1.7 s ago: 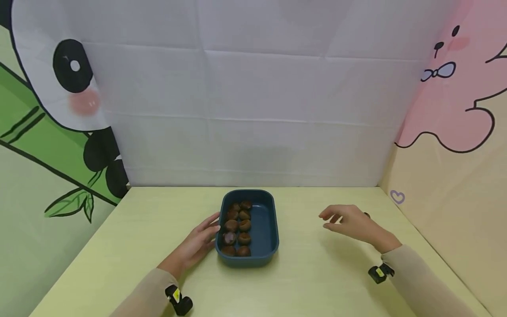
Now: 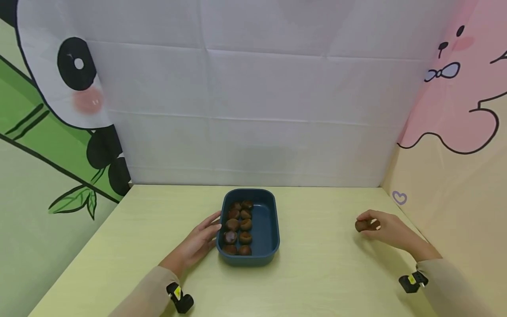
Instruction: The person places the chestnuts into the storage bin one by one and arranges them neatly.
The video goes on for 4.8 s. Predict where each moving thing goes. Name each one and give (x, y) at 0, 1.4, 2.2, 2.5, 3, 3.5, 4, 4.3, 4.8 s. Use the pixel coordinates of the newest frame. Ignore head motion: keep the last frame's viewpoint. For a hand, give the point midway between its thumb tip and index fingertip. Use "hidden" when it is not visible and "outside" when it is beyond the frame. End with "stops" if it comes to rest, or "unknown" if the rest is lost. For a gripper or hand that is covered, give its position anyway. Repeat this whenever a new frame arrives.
brown chestnut: (361, 225) (260, 212) stops
right hand: (349, 227) (250, 213) (249, 215) (248, 214) (248, 214) (256, 209) (282, 208) (307, 210) (347, 220)

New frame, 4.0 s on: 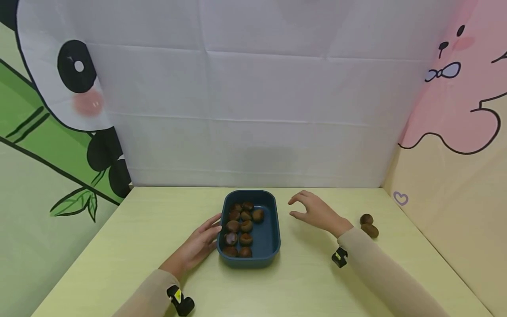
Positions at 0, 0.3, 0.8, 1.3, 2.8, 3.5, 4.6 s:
oval brown chestnut: (370, 231) (370, 231) (370, 231) (369, 232) (318, 219) (278, 215) (258, 227)
right hand: (283, 209) (308, 211) (348, 221) (357, 231) (308, 220) (268, 217) (249, 228)

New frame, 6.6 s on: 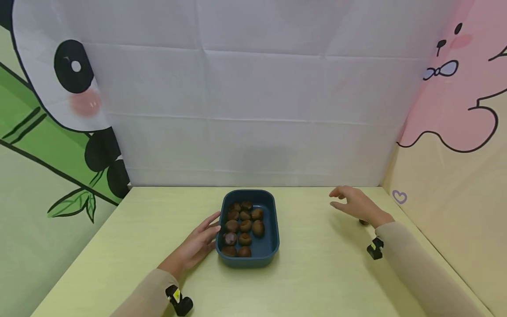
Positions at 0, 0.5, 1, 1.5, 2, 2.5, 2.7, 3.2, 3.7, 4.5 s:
dark brown chestnut: (364, 221) (364, 221) (366, 219) (364, 219) (343, 212) (312, 214) (300, 216) (273, 223) (263, 237) hidden
right hand: (322, 200) (348, 212) (351, 217) (349, 217) (330, 212) (301, 215) (290, 217) (263, 225) (252, 240) unknown

